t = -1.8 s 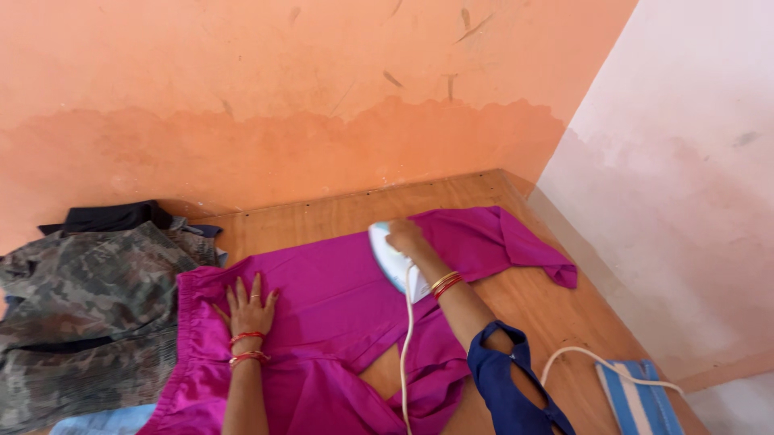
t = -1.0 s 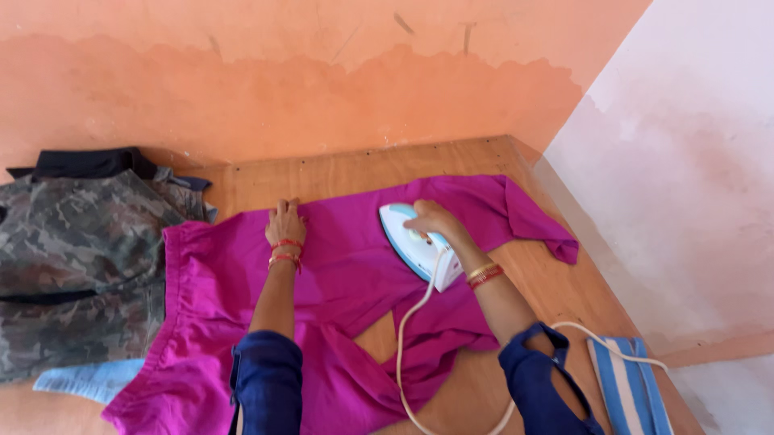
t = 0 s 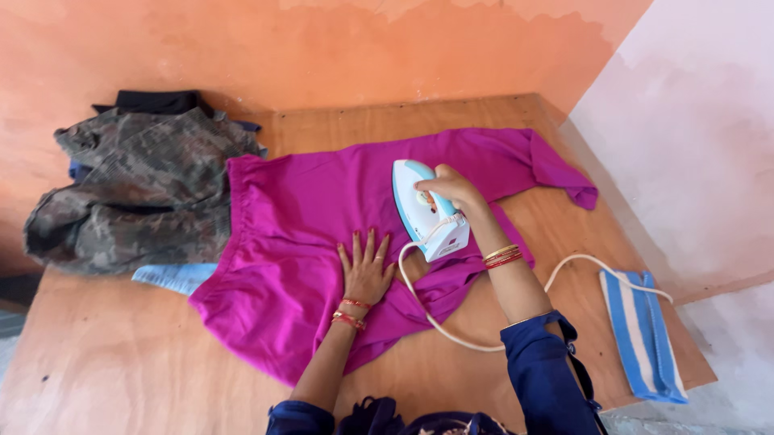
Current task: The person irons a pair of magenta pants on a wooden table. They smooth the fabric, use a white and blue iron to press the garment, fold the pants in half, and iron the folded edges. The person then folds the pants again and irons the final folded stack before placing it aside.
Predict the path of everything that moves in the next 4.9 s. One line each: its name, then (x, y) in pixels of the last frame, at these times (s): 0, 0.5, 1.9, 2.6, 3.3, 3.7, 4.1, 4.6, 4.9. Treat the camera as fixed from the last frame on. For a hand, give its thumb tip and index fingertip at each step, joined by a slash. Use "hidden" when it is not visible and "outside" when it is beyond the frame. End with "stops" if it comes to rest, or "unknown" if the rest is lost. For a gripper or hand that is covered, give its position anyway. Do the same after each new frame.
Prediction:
white and blue iron: (428, 210) (395, 212) (367, 172) (426, 180) (374, 206) (420, 173) (403, 185) (383, 203) (438, 181)
left hand: (394, 263)/(385, 233) (336, 240)/(326, 220) (342, 210)/(324, 184) (341, 210)/(330, 190) (336, 214)/(328, 191) (336, 214)/(327, 192) (330, 216)/(323, 194) (320, 211)/(312, 194) (324, 213)/(313, 193)
right hand: (416, 186)/(426, 188) (386, 188)/(385, 185) (357, 156)/(356, 138) (420, 162)/(419, 140) (367, 195)/(363, 168) (413, 155)/(414, 136) (389, 167)/(387, 141) (381, 192)/(370, 167) (435, 166)/(442, 149)

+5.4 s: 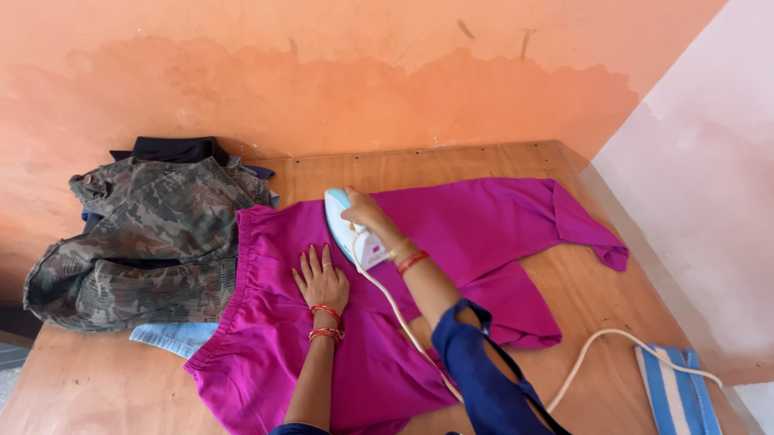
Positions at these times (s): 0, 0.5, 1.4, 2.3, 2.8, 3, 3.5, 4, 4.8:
white and blue iron: (353, 230) (451, 217) (464, 298) (623, 276) (647, 256) (653, 250) (642, 248) (611, 249) (452, 228)
magenta pants: (369, 272) (369, 272) (369, 272) (369, 272) (391, 248) (415, 246) (393, 253) stops
left hand: (337, 268)/(322, 245) (341, 269)/(324, 247) (338, 270)/(320, 245) (412, 278)/(408, 273) (578, 243)/(572, 223) (604, 217)/(609, 180) (521, 251)/(524, 239) (473, 234)/(488, 223) (395, 245)/(390, 224)
right hand: (344, 214)/(345, 190) (449, 199)/(453, 187) (464, 286)/(459, 265) (630, 277)/(639, 268) (652, 256)/(661, 252) (656, 253)/(667, 247) (645, 250)/(656, 244) (612, 249)/(619, 237) (444, 213)/(446, 209)

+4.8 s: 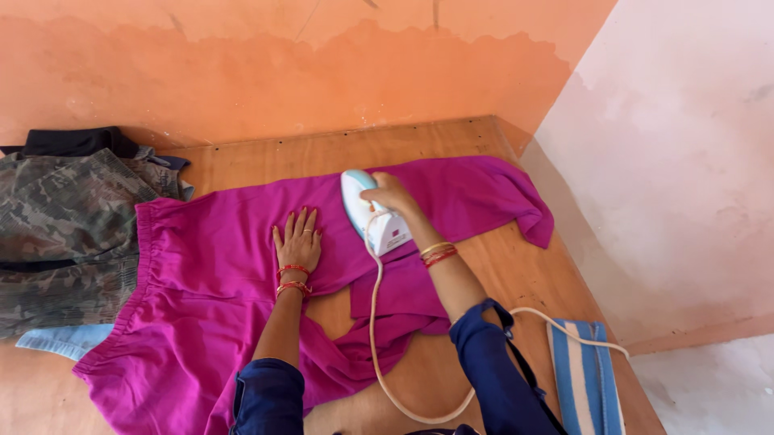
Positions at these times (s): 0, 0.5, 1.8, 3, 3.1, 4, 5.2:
white and blue iron: (373, 213) (477, 202) (481, 194) (498, 199) (494, 206) (395, 220) (537, 224)
right hand: (363, 197)/(366, 193) (475, 183)/(483, 181) (481, 180)/(486, 178) (499, 185)/(505, 182) (495, 194)/(500, 188) (400, 216)/(395, 214) (536, 233)/(542, 235)

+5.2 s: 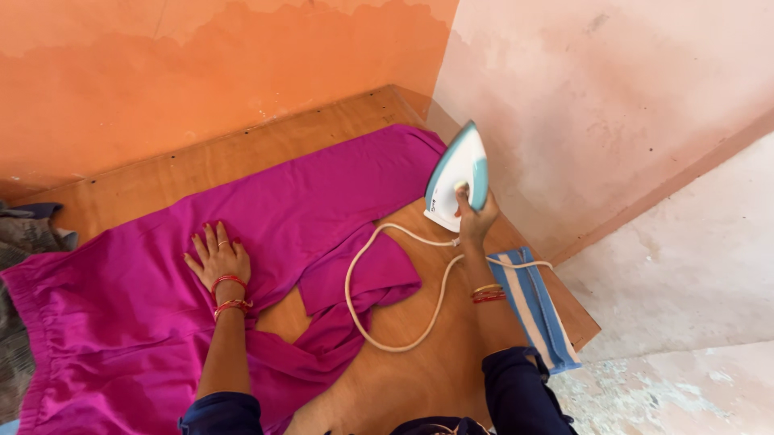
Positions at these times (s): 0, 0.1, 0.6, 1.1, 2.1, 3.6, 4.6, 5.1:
white and blue iron: (457, 181) (463, 198) (467, 205) (456, 209) stops
magenta pants: (230, 260) (230, 260) (230, 260) (233, 272) (250, 281) (287, 237) (266, 246) (268, 257)
left hand: (236, 242)/(217, 222) (236, 243)/(218, 223) (250, 243)/(231, 224) (217, 307)/(218, 288) outside (64, 275)/(29, 272) outside (5, 303)/outside
right hand: (459, 190)/(464, 191) (461, 204)/(464, 207) (461, 225)/(488, 213) (337, 370)/(314, 328) (299, 358)/(291, 338) (316, 182)/(306, 181) (351, 169)/(349, 156) (381, 180)/(376, 175)

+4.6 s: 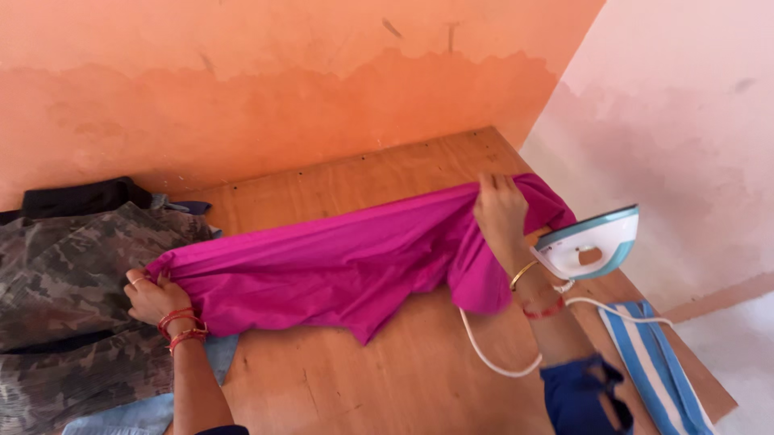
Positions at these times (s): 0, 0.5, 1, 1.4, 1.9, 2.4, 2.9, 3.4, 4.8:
magenta pants: (363, 260) (362, 269) (360, 265) (360, 264) (360, 265) (358, 262) (354, 246) (365, 194) (392, 236)
left hand: (159, 278)/(142, 274) (166, 283)/(149, 278) (165, 282)/(147, 279) (164, 280)/(147, 279) (165, 279)/(148, 277) (161, 279)/(146, 275) (145, 276)/(130, 282) (136, 201)/(136, 180) (263, 351)/(265, 340)
right hand: (484, 196)/(484, 184) (497, 208)/(492, 203) (480, 205)/(482, 199) (460, 211)/(461, 201) (455, 213)/(455, 206) (457, 208)/(442, 200) (499, 152)/(488, 148) (560, 92)/(550, 87) (512, 216)/(509, 213)

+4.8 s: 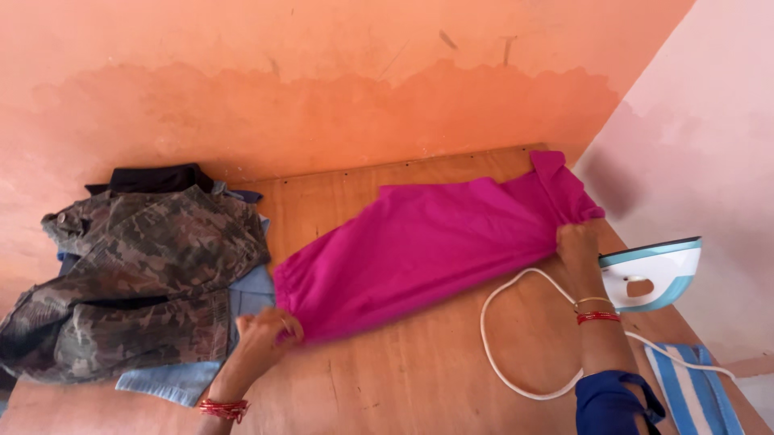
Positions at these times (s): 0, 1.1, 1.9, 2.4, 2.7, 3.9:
left hand: (291, 337)/(295, 327) (288, 273)/(267, 259) (307, 265)/(307, 249) (313, 263)/(311, 250) (378, 301)/(372, 271) (365, 301)/(344, 265)
right hand: (559, 239)/(556, 235) (388, 316)/(386, 306) (418, 261)/(421, 237) (473, 270)/(490, 241) (387, 258)/(383, 237) (468, 214)/(483, 197)

